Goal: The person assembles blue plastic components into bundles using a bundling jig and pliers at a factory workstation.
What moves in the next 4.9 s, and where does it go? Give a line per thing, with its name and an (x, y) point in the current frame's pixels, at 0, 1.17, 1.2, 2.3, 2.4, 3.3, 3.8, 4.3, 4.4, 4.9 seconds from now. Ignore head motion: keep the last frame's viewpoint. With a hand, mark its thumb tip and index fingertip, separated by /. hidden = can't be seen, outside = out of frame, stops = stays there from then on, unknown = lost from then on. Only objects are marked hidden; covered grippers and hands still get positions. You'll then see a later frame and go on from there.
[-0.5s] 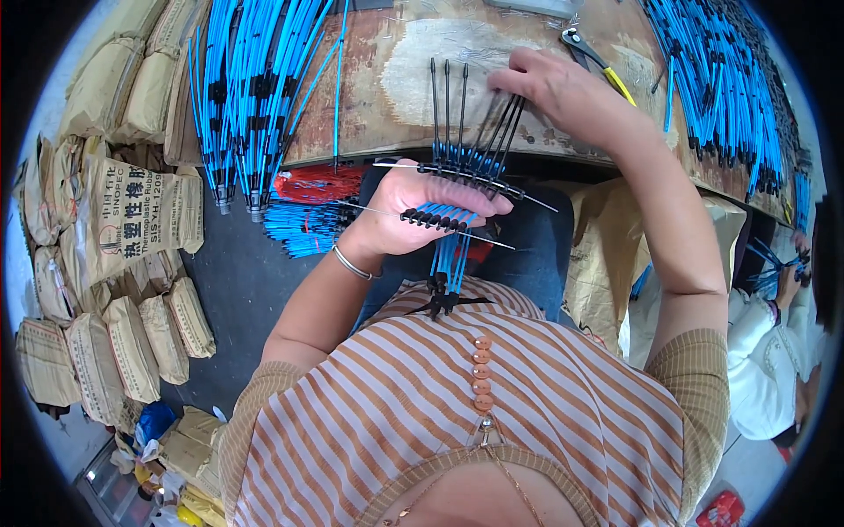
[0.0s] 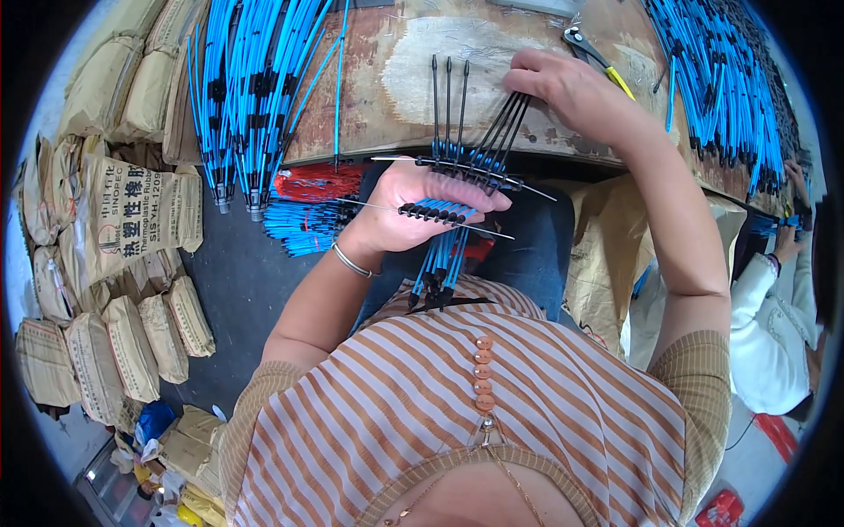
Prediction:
bundle of blue and black plastic ribs threaded on wires: (454, 206) (455, 207) (455, 207) (454, 205) (455, 203) (468, 332) (459, 258) stops
left hand: (472, 221)/(489, 207) (465, 225)/(486, 207) (464, 225)/(486, 207) (467, 223)/(486, 209) (466, 219)/(486, 207) (469, 361)/(483, 356) (477, 274)/(485, 266) (476, 276)/(477, 245) (467, 276)/(467, 243) (436, 238)/(434, 214)
right hand: (538, 92)/(515, 83) (525, 85)/(496, 77) (523, 84)/(494, 77) (505, 76)/(488, 74) (503, 73)/(482, 71) (476, 255)/(451, 251) (484, 274)/(461, 235) (447, 263)/(481, 213) (441, 262)/(482, 212) (438, 257)/(469, 223)

